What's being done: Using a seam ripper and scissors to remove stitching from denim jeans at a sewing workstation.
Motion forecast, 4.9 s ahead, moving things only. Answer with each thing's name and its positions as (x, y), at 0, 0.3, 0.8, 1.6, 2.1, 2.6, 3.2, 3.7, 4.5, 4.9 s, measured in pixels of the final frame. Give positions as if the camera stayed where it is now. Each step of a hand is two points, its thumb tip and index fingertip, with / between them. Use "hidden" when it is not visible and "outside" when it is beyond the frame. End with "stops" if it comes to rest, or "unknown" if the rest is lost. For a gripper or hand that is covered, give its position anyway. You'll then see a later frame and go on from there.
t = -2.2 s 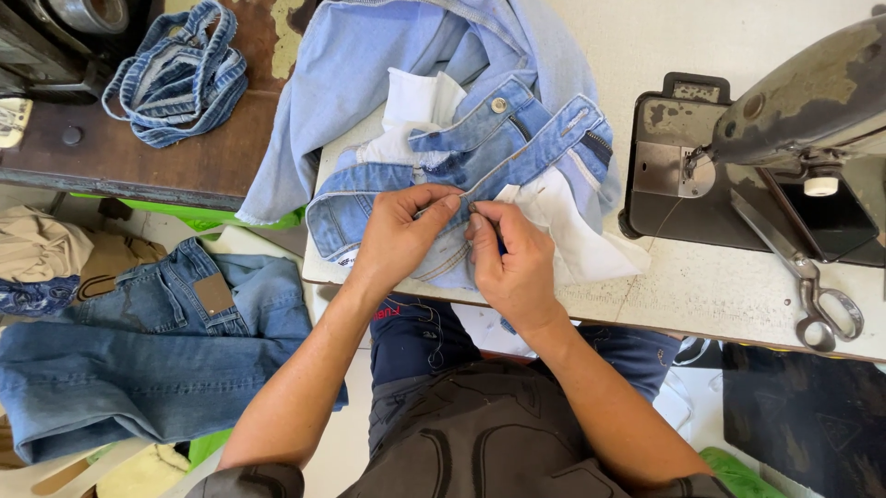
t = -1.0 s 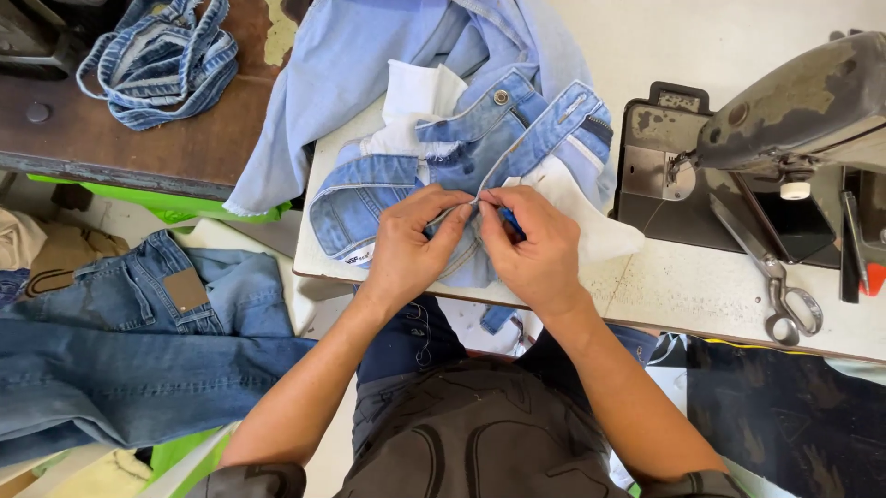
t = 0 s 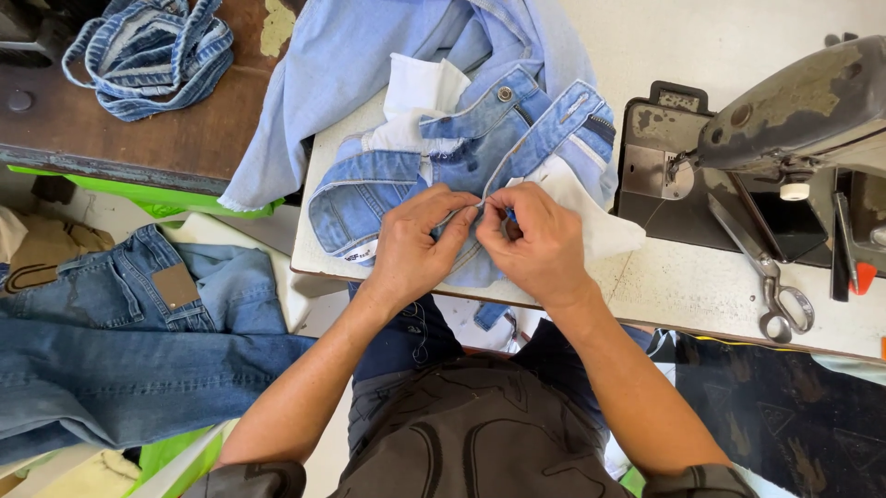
blue seam ripper: (509, 221) (553, 198) (508, 233) (507, 232) (508, 231) (508, 231) (515, 227) (520, 224) (523, 223) (522, 216)
right hand: (497, 199)/(493, 206) (525, 186)/(524, 179) (495, 215)/(486, 209) (486, 211)/(481, 213) (485, 211)/(479, 213) (486, 208)/(482, 218) (558, 182)/(544, 197) (498, 208)/(493, 203) (493, 214)/(496, 208) (499, 207)/(498, 214)

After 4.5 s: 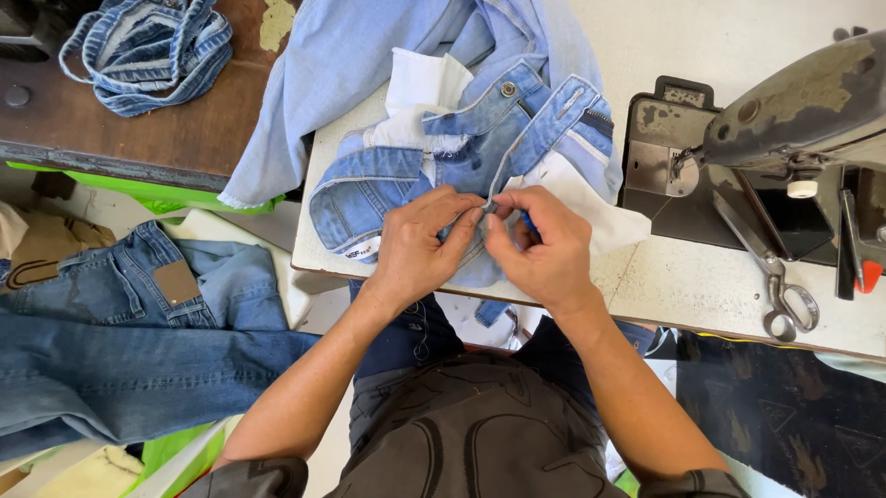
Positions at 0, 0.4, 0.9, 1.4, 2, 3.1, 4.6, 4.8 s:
left hand: (479, 208)/(484, 205) (480, 210)/(485, 206) (465, 190)/(479, 184) (469, 191)/(479, 187) (471, 194)/(481, 192) (468, 191)/(477, 191) (460, 187)/(472, 191) (457, 190)/(470, 193)
right hand: (495, 211)/(498, 204) (501, 203)/(500, 210) (502, 205)/(494, 201) (492, 202)/(486, 198) (489, 203)/(487, 201) (487, 208)/(487, 205) (485, 203)/(476, 176) (485, 204)/(478, 177)

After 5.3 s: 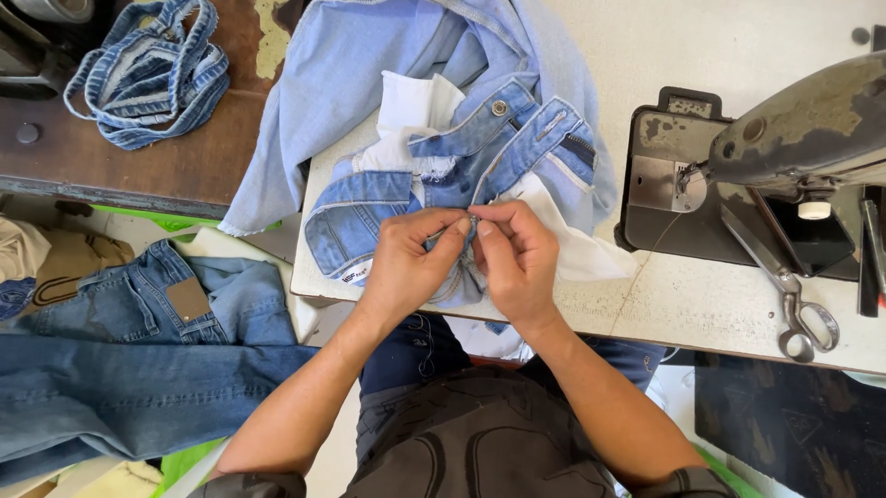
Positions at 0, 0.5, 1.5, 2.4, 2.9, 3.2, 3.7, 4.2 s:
light blue jeans: (453, 145) (443, 159) (442, 165) (477, 86) (499, 31) stops
blue seam ripper: hidden (549, 238) (542, 256) (579, 136) (566, 135) (558, 135) (545, 134) (548, 128)
left hand: (464, 223)/(476, 225) (463, 243)/(473, 236) (461, 267)/(468, 265) (476, 134)/(482, 133) (503, 93)/(515, 90) (503, 87)/(515, 86) (506, 82)/(519, 86) (515, 93)/(523, 101)
right hand: (484, 223)/(470, 212) (522, 230)/(509, 220) (524, 242)/(512, 247) (560, 119)/(547, 120) (528, 110)/(524, 100) (521, 114)/(516, 105) (524, 117)/(522, 113) (524, 111)/(525, 114)

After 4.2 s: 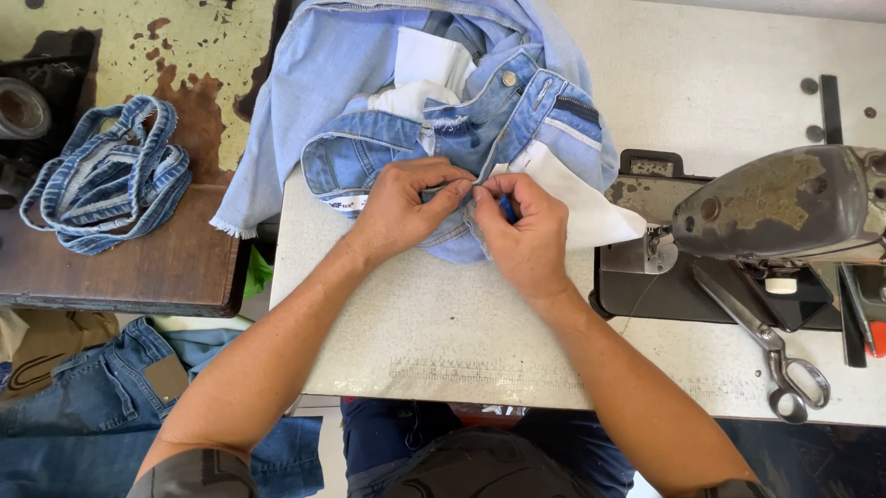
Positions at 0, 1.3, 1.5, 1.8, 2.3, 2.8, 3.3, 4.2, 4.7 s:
blue seam ripper: (507, 206) (527, 194) (526, 207) (524, 232) (518, 234) (518, 234) (514, 234) (525, 230) (522, 219)
left hand: (468, 180)/(477, 187) (475, 201)/(465, 187) (460, 201)/(465, 201) (457, 203)/(468, 201) (464, 205)/(472, 207) (468, 206)/(475, 207) (468, 208)/(473, 209) (470, 208)/(474, 210) (470, 199)/(470, 191)
right hand: (481, 191)/(482, 194) (493, 185)/(489, 185) (505, 183)/(487, 183) (497, 201)/(478, 190) (487, 204)/(473, 194) (486, 207)/(475, 201) (483, 207)/(472, 203) (495, 199)/(482, 217) (504, 213)/(493, 207)

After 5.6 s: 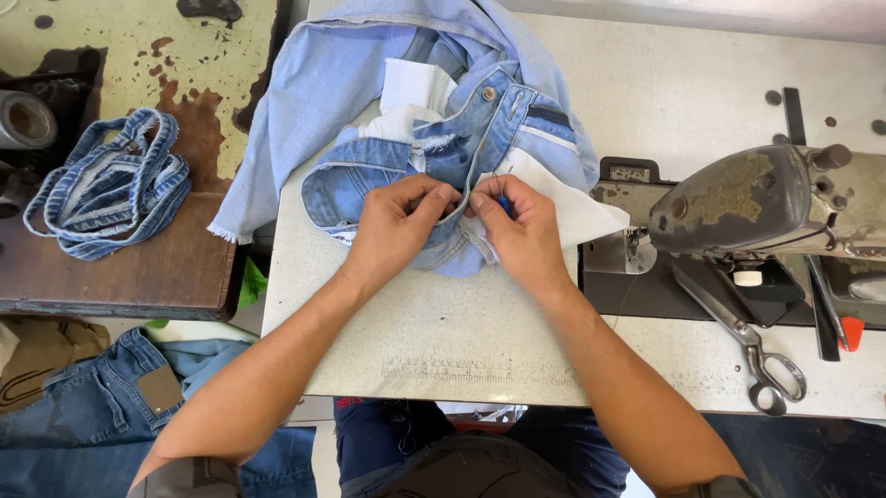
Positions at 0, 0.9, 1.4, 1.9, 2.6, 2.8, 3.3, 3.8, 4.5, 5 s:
light blue jeans: (438, 130) (443, 138) (458, 172) (462, 177) (414, 213) (405, 213) (404, 205) stops
blue seam ripper: (503, 202) hidden hidden (757, 343) (459, 349) (454, 346) (454, 338) (454, 337) stops
left hand: (447, 191)/(458, 197) (451, 215)/(458, 212) (473, 261)/(469, 270) (456, 294)/(454, 283) (404, 314)/(411, 298) (400, 310)/(410, 295) stops
right hand: (476, 198)/(472, 200) (478, 236)/(478, 238) (507, 310)/(501, 307) (731, 337)/(739, 321) (429, 333)/(419, 326) (423, 326)/(414, 321) (425, 317)/(418, 311) (426, 317)/(420, 311) (418, 318)/(411, 312) (418, 319)/(409, 317)

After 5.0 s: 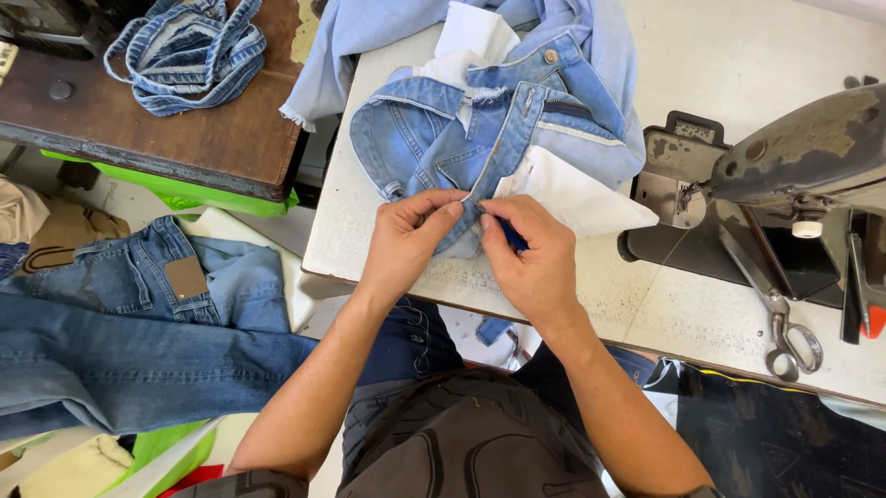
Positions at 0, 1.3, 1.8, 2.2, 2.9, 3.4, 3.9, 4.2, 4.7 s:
light blue jeans: (490, 97) (485, 107) (490, 106) (486, 105) (490, 102) (492, 102) (489, 105) (483, 99) (480, 113)
blue seam ripper: (511, 232) (523, 230) (508, 217) (539, 211) (517, 244) (514, 241) (591, 179) (644, 135) (528, 239)
left hand: (457, 207)/(468, 199) (473, 218)/(486, 214) (471, 221)/(487, 217) (465, 219)/(477, 211) (469, 214)/(480, 210) (470, 215)/(480, 212) (471, 210)/(483, 210) (469, 224)/(482, 218) (464, 227)/(478, 218)
right hand: (485, 213)/(478, 208) (488, 213)/(490, 200) (483, 211)/(483, 222) (521, 190)/(516, 189) (496, 221)/(488, 214) (493, 218)/(489, 213) (502, 200)/(505, 187) (658, 134)/(616, 120) (493, 225)/(495, 217)

